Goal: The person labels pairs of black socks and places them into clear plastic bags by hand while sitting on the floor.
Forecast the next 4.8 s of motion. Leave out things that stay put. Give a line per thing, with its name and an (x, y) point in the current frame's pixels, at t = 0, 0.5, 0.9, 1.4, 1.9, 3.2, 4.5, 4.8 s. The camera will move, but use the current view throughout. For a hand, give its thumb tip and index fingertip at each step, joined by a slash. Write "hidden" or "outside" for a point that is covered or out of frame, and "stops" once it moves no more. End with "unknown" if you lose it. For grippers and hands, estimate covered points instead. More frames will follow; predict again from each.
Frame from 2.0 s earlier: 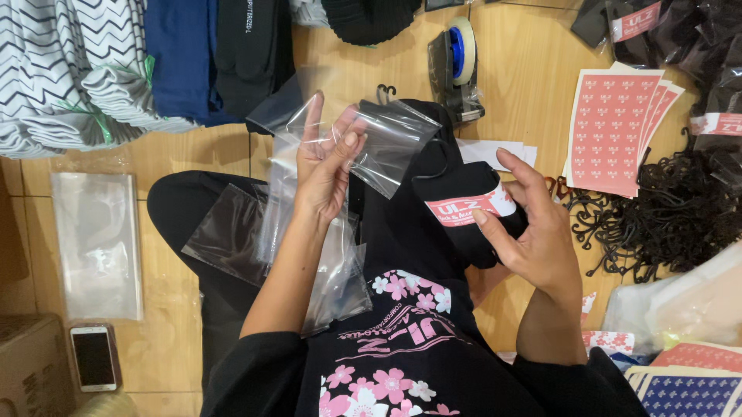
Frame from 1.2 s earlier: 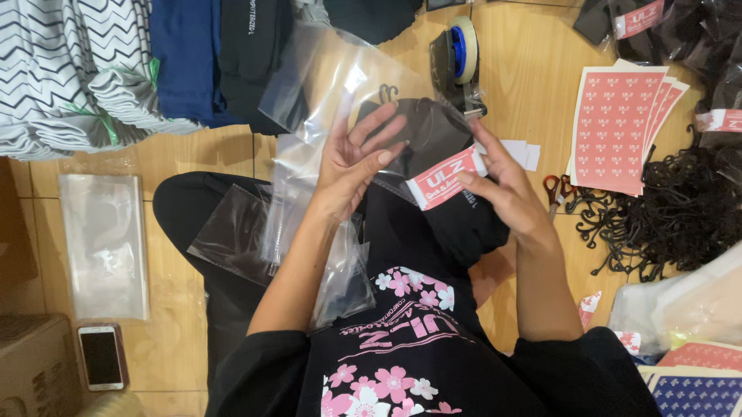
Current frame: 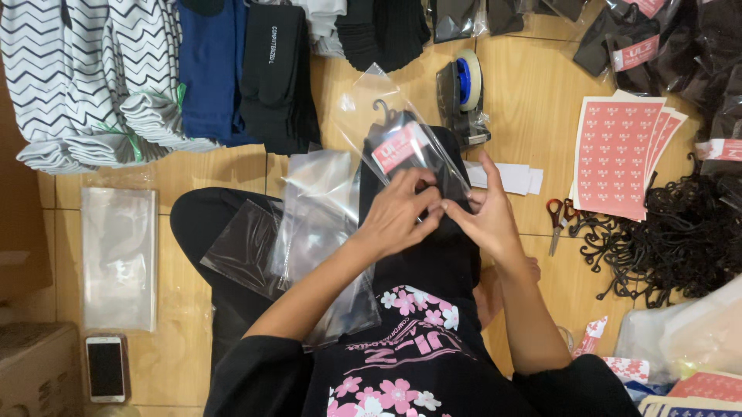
black sock pair with pink label: (412, 169) (412, 167) (443, 194) (453, 218) (457, 225) (452, 120) (441, 152) (449, 134)
clear plastic bag: (400, 141) (413, 167) (436, 180) (449, 209) (452, 219) (452, 129) (439, 170) (444, 143)
left hand: (435, 209)/(426, 203) (435, 220)/(425, 214) (468, 280)/(461, 270) (432, 167)/(416, 144) (431, 205)/(421, 178) (414, 170)/(412, 164) (412, 193)/(398, 198) (404, 150)/(398, 154)
right hand: (445, 205)/(484, 152) (477, 159)/(471, 150) (439, 132)/(447, 117) (444, 156)/(450, 149) (432, 182)/(438, 168) (491, 173)/(504, 173) (451, 184)/(468, 172) (447, 176)/(450, 115)

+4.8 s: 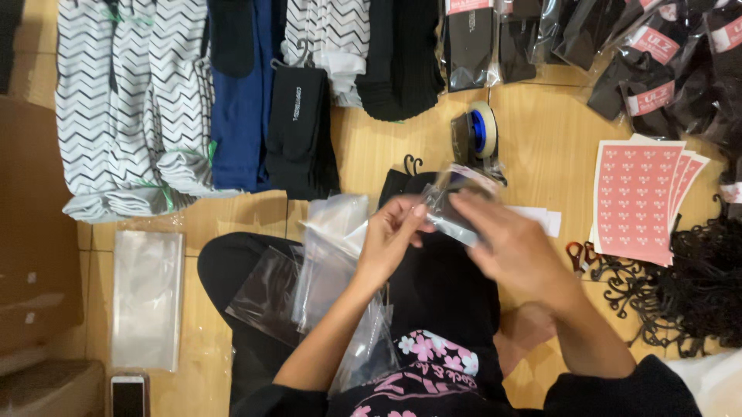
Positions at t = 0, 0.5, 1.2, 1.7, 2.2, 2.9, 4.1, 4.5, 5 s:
black sock pair with hook: (298, 127) (295, 123) (374, 178) (451, 284) (452, 292) (461, 293) (470, 287) (467, 290) (475, 277)
pink and white paper label: hidden hidden hidden (506, 218) (544, 200) (461, 274) (468, 265) (464, 262) (466, 260)
bunch of black socks with hooks: hidden (300, 157) (364, 193) (433, 270) stops
left hand: (423, 211)/(416, 212) (384, 255)/(367, 221) (401, 233)/(360, 184) (443, 300)/(403, 244) (431, 262)/(423, 241) (432, 275)/(438, 262) (453, 251)/(446, 260) (452, 255)/(445, 256) (348, 280)/(338, 254)
right hand: (465, 238)/(467, 181) (303, 97)/(332, 96) (437, 212)/(463, 166) (511, 224)/(512, 212) (562, 196)/(574, 194) (498, 280)/(492, 257) (498, 203)/(499, 202) (475, 263)/(494, 263) (443, 273)/(478, 247)

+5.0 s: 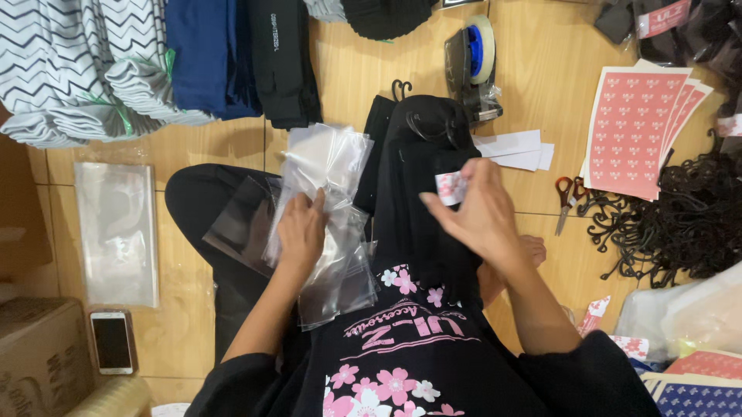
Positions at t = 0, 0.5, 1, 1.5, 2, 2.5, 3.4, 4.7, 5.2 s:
black sock pair with hook: (461, 203) (498, 172) (498, 244) (462, 210) (422, 176) (402, 154) (505, 218) (465, 222) (457, 93)
pink and white paper label: (452, 186) (496, 155) (497, 235) (456, 200) (414, 168) (377, 123) (500, 194) (456, 216) (387, 126)
clear plastic bag: (322, 185) (335, 189) (373, 122) (379, 133) (382, 125) (370, 123) (492, 201) (459, 214) (488, 85)
left hand: (330, 216)/(319, 189) (296, 163)/(320, 155) (358, 147)/(331, 101) (384, 163)/(356, 101) (392, 149)/(372, 112) (406, 144)/(399, 133) (419, 198)/(390, 134) (409, 152)/(409, 153) (327, 154)/(330, 159)
right hand: (428, 201)/(465, 173) (499, 169)/(520, 133) (507, 241)/(531, 181) (474, 204)/(476, 138) (440, 189)/(455, 198) (454, 196)/(472, 128) (497, 105)/(506, 91) (473, 156)/(470, 134) (528, 113)/(556, 100)

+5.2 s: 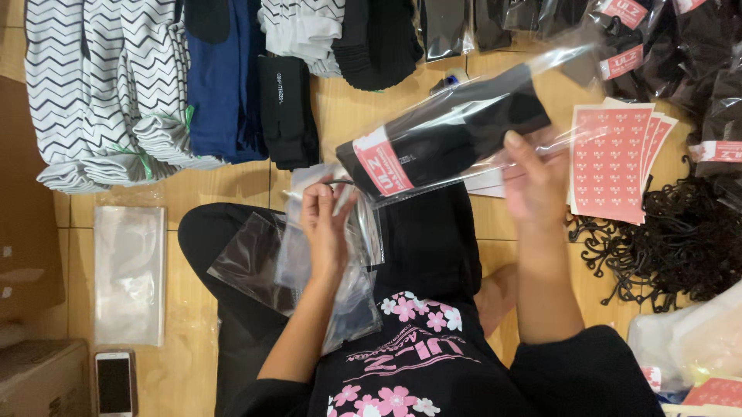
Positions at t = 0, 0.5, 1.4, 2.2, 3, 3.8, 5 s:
black sock pair with hook: (441, 133) (439, 154) (434, 159) (440, 163) hidden hidden hidden
pink and white paper label: (381, 163) (402, 149) (437, 124) (444, 132) hidden hidden hidden
clear plastic bag: (464, 125) (447, 148) (434, 176) (437, 171) hidden hidden hidden
pink and white paper label: (494, 181) (494, 181) hidden hidden (487, 186) (507, 135) (436, 219)
left hand: (328, 189)/(331, 194) (409, 132)/(415, 119) (400, 200)/(391, 209) (417, 179)/(406, 190) (425, 222)/(432, 201) (418, 213)/(415, 198) (429, 204)/(417, 209)
right hand: (504, 147)/(526, 136) (522, 138)/(500, 127) (474, 155)/(473, 161) (452, 207)/(459, 158) (502, 189)/(498, 170) (526, 163)/(537, 156) (444, 203)/(441, 196)

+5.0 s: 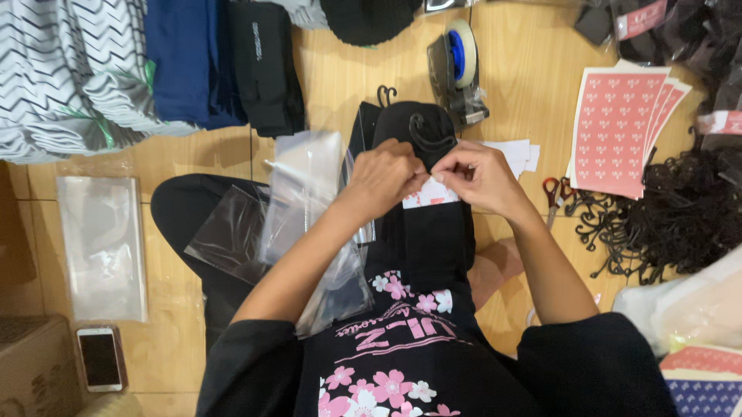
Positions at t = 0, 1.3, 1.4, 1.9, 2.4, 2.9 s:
black sock pair with hook: (435, 208) (441, 211) (433, 213) (431, 211) (498, 192) (472, 231)
pink and white paper label: (431, 192) (432, 189) (433, 188) (426, 189) (504, 159) (468, 199)
clear plastic bag: (307, 191) (307, 191) (307, 191) (326, 181) (325, 181) (305, 91)
left hand: (424, 176)/(411, 182) (421, 173)/(410, 181) (422, 173)/(412, 181) (365, 215)/(341, 193) (358, 189)/(365, 190) (345, 157)/(328, 114)
right hand: (441, 176)/(437, 168) (430, 190)/(456, 189) (446, 189)/(469, 186) (398, 213)/(435, 179) (526, 177)/(531, 151) (478, 208)/(503, 137)

